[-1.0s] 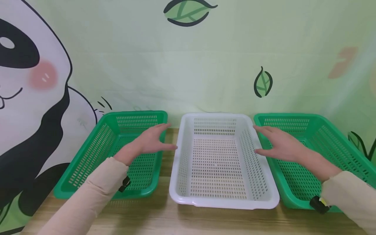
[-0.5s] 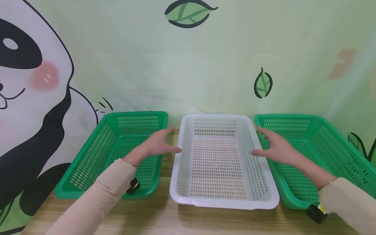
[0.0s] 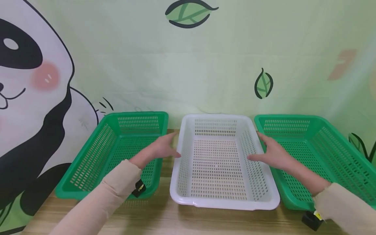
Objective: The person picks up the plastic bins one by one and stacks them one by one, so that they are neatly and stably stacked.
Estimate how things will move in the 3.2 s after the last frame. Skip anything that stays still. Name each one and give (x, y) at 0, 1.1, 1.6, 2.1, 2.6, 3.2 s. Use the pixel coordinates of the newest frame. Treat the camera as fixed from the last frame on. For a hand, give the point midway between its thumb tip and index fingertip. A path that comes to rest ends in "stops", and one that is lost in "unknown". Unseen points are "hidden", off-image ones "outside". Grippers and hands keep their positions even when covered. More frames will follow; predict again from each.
white plastic basket: (220, 161) (218, 162) (215, 163) (216, 162) (215, 156) (206, 148)
left hand: (178, 141) (177, 149) (175, 150) (173, 149) (171, 143) (164, 134)
right hand: (244, 141) (247, 146) (245, 150) (246, 148) (248, 141) (243, 132)

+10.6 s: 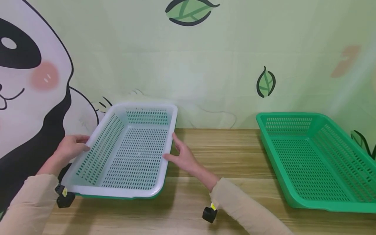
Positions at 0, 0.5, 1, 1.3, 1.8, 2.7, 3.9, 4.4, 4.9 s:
white plastic basket: (128, 151) (128, 153) (128, 154) (128, 155) (128, 154) (135, 153) (139, 153) (144, 152) (148, 152)
green plastic basket: (117, 197) (117, 197) (117, 197) (117, 198) (118, 197) (125, 196) (130, 196) (137, 196) (141, 195)
right hand: (168, 141) (169, 141) (167, 142) (165, 144) (168, 144) (175, 145) (178, 144) (183, 144) (186, 144)

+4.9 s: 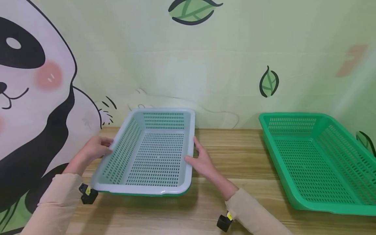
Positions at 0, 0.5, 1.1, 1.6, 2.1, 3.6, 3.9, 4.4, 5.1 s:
white plastic basket: (150, 151) (154, 151) (158, 152) stops
green plastic basket: (143, 195) (148, 195) (152, 195) stops
left hand: (117, 143) (122, 143) (125, 143) (127, 143) unknown
right hand: (189, 144) (192, 144) (195, 144) (197, 144) (202, 144) (282, 117) (301, 121) (336, 131) (347, 149)

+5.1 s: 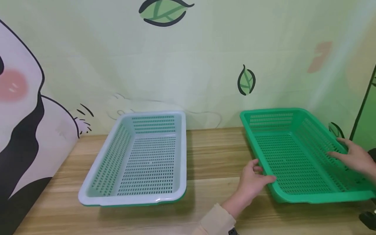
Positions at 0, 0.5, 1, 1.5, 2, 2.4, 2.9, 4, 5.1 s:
green plastic basket: (297, 156) (297, 156) (297, 156) (293, 152) (283, 147) (278, 142) (268, 140) (254, 139) (243, 136)
left hand: (259, 163) (260, 164) (259, 164) (254, 163) (244, 160) (236, 154) (222, 148) (202, 146) (190, 143)
right hand: (321, 140) (327, 143) (328, 142) (323, 138) (310, 132) (305, 128) (297, 123) (283, 122) (274, 119)

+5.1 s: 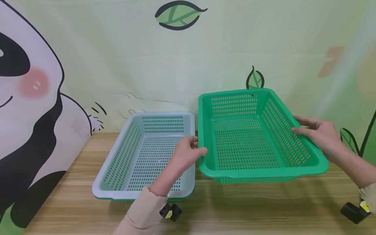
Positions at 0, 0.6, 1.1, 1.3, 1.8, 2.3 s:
green plastic basket: (252, 136) (246, 132) (237, 129) (234, 129) (217, 127) (199, 126)
left hand: (198, 143) (193, 139) (185, 136) (181, 135) (164, 132) (146, 130)
right hand: (283, 122) (279, 119) (273, 118) (270, 118) (256, 118) (243, 116)

